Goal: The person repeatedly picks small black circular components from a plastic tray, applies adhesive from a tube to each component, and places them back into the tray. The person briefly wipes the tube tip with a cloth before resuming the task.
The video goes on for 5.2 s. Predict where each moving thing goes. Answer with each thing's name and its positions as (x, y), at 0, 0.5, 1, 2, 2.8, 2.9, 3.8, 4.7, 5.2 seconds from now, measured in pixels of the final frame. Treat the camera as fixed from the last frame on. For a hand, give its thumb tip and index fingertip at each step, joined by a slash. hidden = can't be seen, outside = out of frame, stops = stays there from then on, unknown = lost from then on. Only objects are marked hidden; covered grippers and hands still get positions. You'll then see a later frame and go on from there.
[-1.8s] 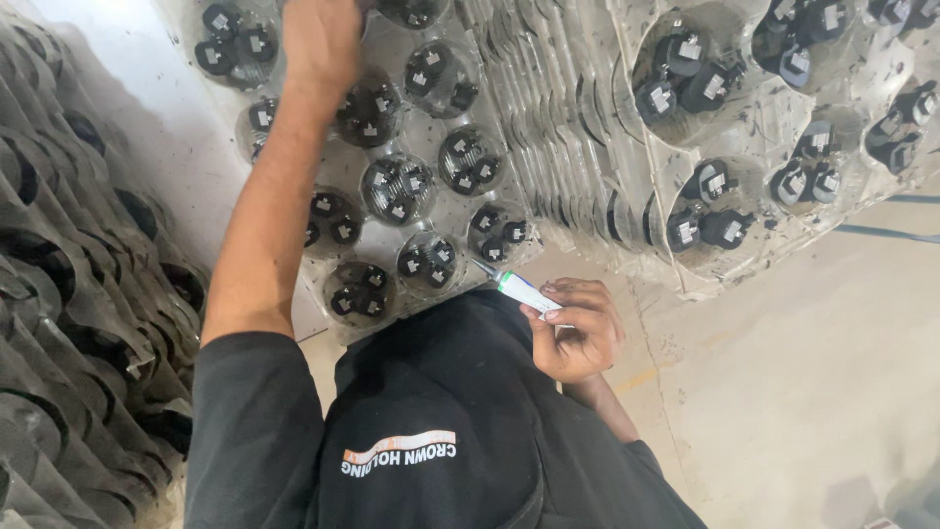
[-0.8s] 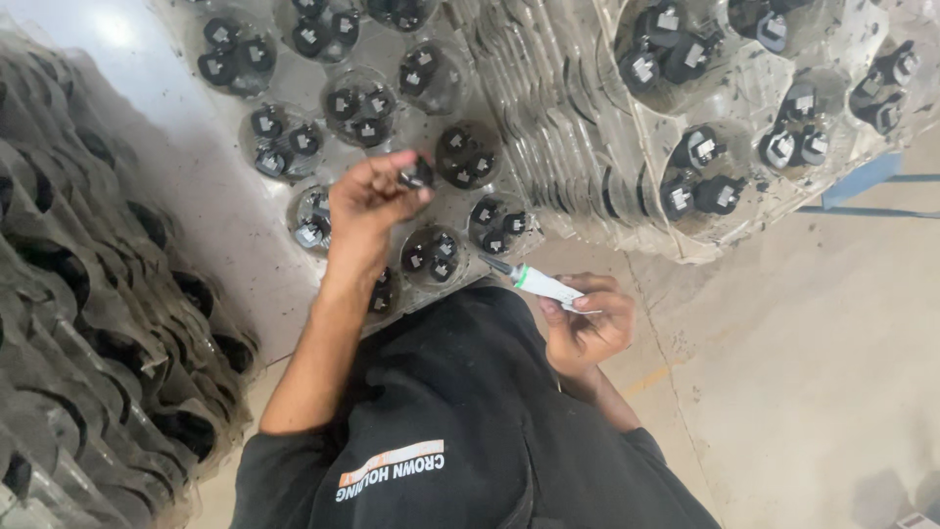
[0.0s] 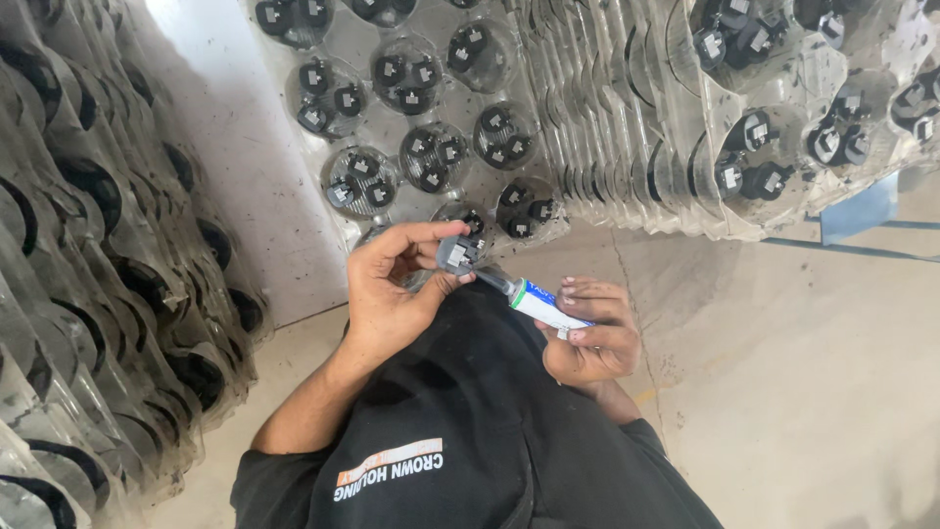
white and blue adhesive tube: (542, 304) (530, 308) (528, 305) (533, 295) (555, 277) (565, 279) (539, 238) (550, 235) (579, 228)
small black circular component: (457, 256) (455, 260) (452, 256) (471, 263) (462, 213) (446, 155) (482, 72) (496, 69) (496, 69)
small black circular component: (460, 56) (460, 56) (460, 56) (460, 56) (460, 56) (460, 56) hidden hidden (460, 180)
left hand: (463, 270)/(458, 229) (456, 278)/(459, 231) (460, 276)/(458, 225) (469, 283)/(479, 243) (461, 228)/(452, 191) (452, 179)/(436, 141) (464, 93)/(453, 55) (462, 65)/(438, 53) (462, 196)/(439, 160)
right hand: (535, 314)/(579, 329) (534, 311)/(558, 338) (537, 313)/(555, 337) (536, 296)/(566, 322) (552, 285)/(586, 302) (561, 287)/(595, 303) (544, 247)/(569, 253) (552, 242)/(579, 244) (580, 241)/(618, 241)

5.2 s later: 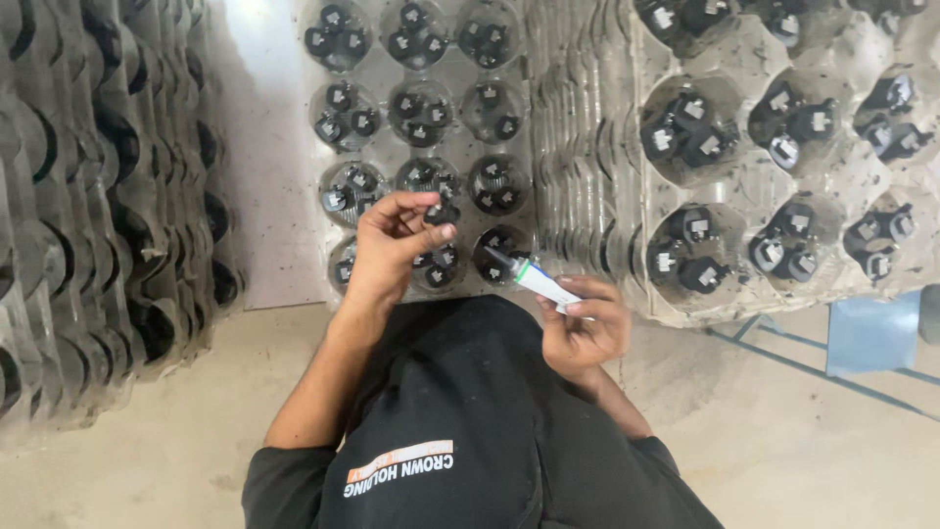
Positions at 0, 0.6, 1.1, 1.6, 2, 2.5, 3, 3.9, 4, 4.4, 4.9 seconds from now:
white and blue adhesive tube: (543, 284) (555, 313) (542, 312) (538, 315) (537, 315) (548, 314) (544, 312) (553, 341) (556, 346) (561, 351) (546, 358)
small black circular component: (441, 213) (457, 264) (459, 263) (463, 261) (464, 261) (488, 279) (480, 275) (469, 121) (470, 120) hidden hidden
left hand: (446, 229)/(433, 193) (464, 281)/(456, 237) (463, 283)/(463, 232) (468, 285)/(466, 234) (471, 284)/(466, 232) (484, 300)/(491, 256) (468, 288)/(494, 260) (476, 136)/(453, 119) (481, 136)/(456, 120) (499, 102)/(469, 89) (500, 116)/(494, 78)
right hand: (543, 296)/(576, 305) (549, 313)/(598, 331) (536, 309)/(576, 336) (549, 320)/(567, 343) (549, 320)/(568, 344) (551, 315)/(583, 344) (551, 311)/(574, 342) (551, 349)/(578, 376) (552, 354)/(578, 382) (554, 356)/(576, 384) (542, 366)/(566, 396)

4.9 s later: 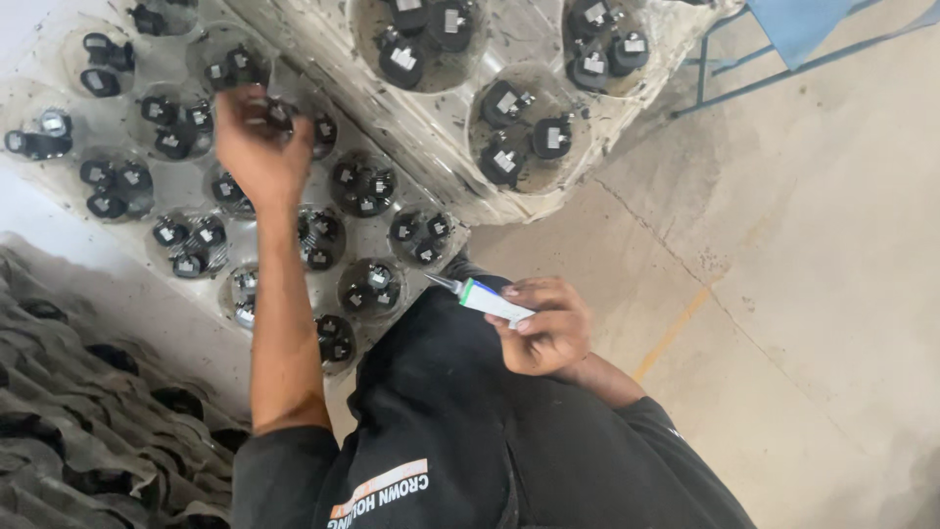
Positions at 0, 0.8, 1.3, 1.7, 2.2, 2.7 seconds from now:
white and blue adhesive tube: (491, 301) (443, 322) (430, 334) (427, 337) (427, 333) (425, 327)
small black circular component: (275, 118) (354, 308) (348, 320) (343, 322) (360, 332) (352, 327)
left hand: (302, 123)/(262, 98) (367, 320)/(340, 284) (365, 333)/(333, 293) (365, 335)/(332, 294) (364, 350)/(361, 306) (342, 345)/(365, 302)
right hand: (494, 309)/(528, 318) (449, 318)/(475, 334) (442, 331)/(460, 349) (438, 331)/(457, 351) (435, 327)/(458, 348) (434, 319)/(452, 338)

